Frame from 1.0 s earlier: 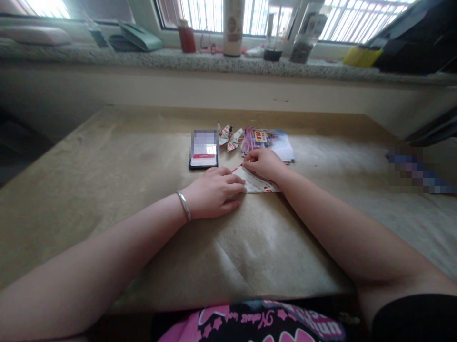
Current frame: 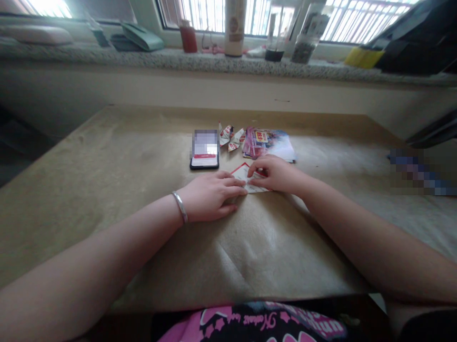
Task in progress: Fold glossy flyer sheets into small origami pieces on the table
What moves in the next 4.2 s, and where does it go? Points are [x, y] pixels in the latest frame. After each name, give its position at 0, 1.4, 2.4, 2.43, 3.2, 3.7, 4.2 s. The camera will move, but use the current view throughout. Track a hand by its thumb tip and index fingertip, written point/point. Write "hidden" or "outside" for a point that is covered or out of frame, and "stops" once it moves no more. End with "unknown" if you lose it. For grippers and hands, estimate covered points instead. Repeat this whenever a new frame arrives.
right hand: [250, 182]/[250, 179] [272, 196]/[261, 198] [292, 197]/[281, 200] [292, 197]/[281, 200] [296, 197]/[288, 200] [295, 192]/[290, 195] [269, 192]/[257, 192]

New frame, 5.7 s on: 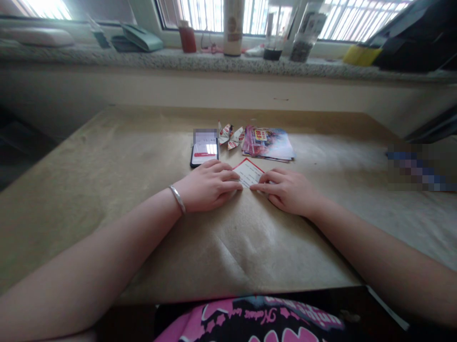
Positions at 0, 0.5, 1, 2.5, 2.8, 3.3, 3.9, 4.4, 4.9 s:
left hand: [234, 193]/[243, 189] [225, 189]/[236, 189] [217, 188]/[224, 192] [197, 184]/[203, 192] [210, 186]/[219, 190] [203, 187]/[210, 194] [203, 185]/[207, 195] [232, 186]/[236, 164] [232, 184]/[238, 168]
right hand: [267, 192]/[251, 189] [268, 192]/[252, 190] [268, 192]/[252, 190] [269, 191]/[253, 190] [270, 192]/[254, 190] [286, 189]/[278, 195] [294, 186]/[288, 194] [271, 183]/[267, 173] [267, 185]/[265, 173]

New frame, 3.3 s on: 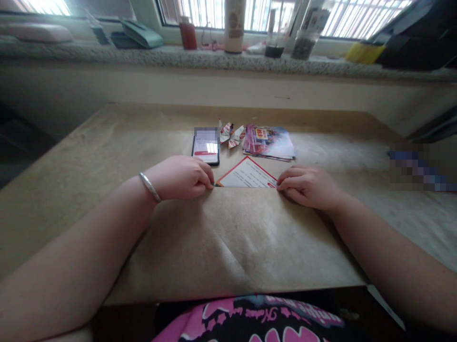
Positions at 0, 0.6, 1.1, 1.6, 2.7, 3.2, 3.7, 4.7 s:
square glossy flyer sheet: [247, 175] [249, 175] [251, 174] [250, 175] [251, 174] [251, 176] [249, 183] [250, 187]
left hand: [203, 185]/[210, 192] [203, 184]/[207, 194] [232, 185]/[236, 163] [232, 183]/[238, 167] [229, 180]/[241, 166] [229, 180]/[240, 168] [235, 183]/[239, 185] [242, 193]/[250, 181]
right hand: [287, 188]/[279, 194] [295, 185]/[289, 193] [272, 182]/[268, 172] [268, 184]/[265, 171] [275, 178]/[274, 180] [274, 188]/[272, 190] [269, 193]/[263, 196] [265, 197]/[252, 194]

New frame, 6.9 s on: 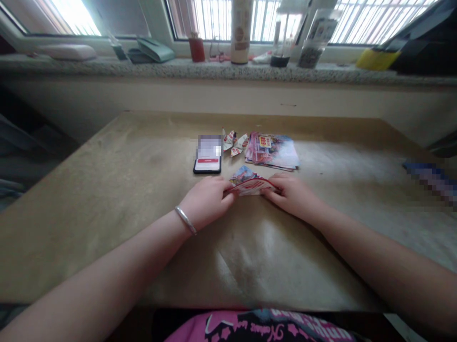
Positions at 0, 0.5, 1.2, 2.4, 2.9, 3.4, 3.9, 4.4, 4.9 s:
square glossy flyer sheet: [249, 184] [249, 181] [250, 180] [243, 192] [242, 195] [240, 187] [240, 186] [240, 186] [243, 180]
left hand: [236, 193]/[232, 197] [236, 190]/[236, 168] [230, 186]/[237, 173] [231, 202]/[238, 202] [236, 228]/[234, 217] [237, 205]/[233, 209] [231, 197]/[226, 201] [228, 194]/[223, 194] [235, 201]/[241, 188]
right hand: [263, 191]/[261, 192] [261, 188]/[260, 176] [280, 189]/[267, 178] [267, 206]/[257, 203] [265, 211]/[257, 207] [261, 210]/[255, 207] [261, 204]/[255, 204] [259, 203]/[250, 201] [264, 198]/[254, 194]

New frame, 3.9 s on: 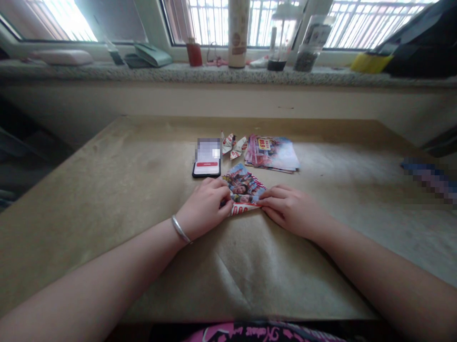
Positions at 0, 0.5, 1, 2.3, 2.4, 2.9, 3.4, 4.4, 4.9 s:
left hand: [233, 201]/[228, 206] [230, 198]/[225, 199] [238, 205]/[244, 192] [234, 203]/[240, 195] [232, 203]/[239, 195] [231, 203]/[236, 195] [240, 204]/[246, 194] [245, 208]/[249, 193] [245, 209]/[250, 193]
right hand: [265, 209]/[258, 208] [262, 207]/[253, 205] [268, 201]/[257, 198] [266, 196]/[257, 194] [265, 195]/[257, 194] [266, 195]/[257, 194] [266, 195]/[258, 194] [275, 193]/[270, 195] [275, 194]/[269, 196]

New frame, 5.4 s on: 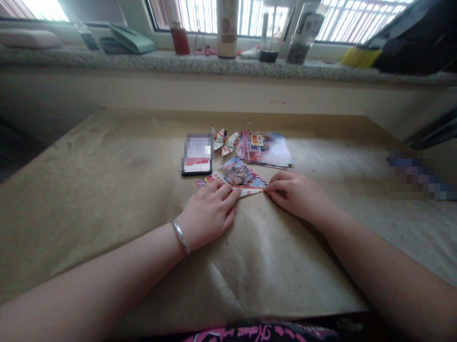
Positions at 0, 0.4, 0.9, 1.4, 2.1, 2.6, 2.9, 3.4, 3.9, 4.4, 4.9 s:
left hand: [236, 208]/[241, 192] [237, 208]/[241, 191] [236, 208]/[241, 192] [237, 208]/[241, 193] [238, 209]/[241, 192] [237, 212]/[248, 192] [235, 212]/[245, 196] [233, 212]/[242, 199] [224, 208]/[238, 202] [217, 209]/[235, 201] [213, 207]/[231, 205]
right hand: [269, 192]/[264, 194] [275, 190]/[270, 193] [281, 190]/[276, 193] [263, 196]/[257, 196] [262, 198]/[251, 197] stops

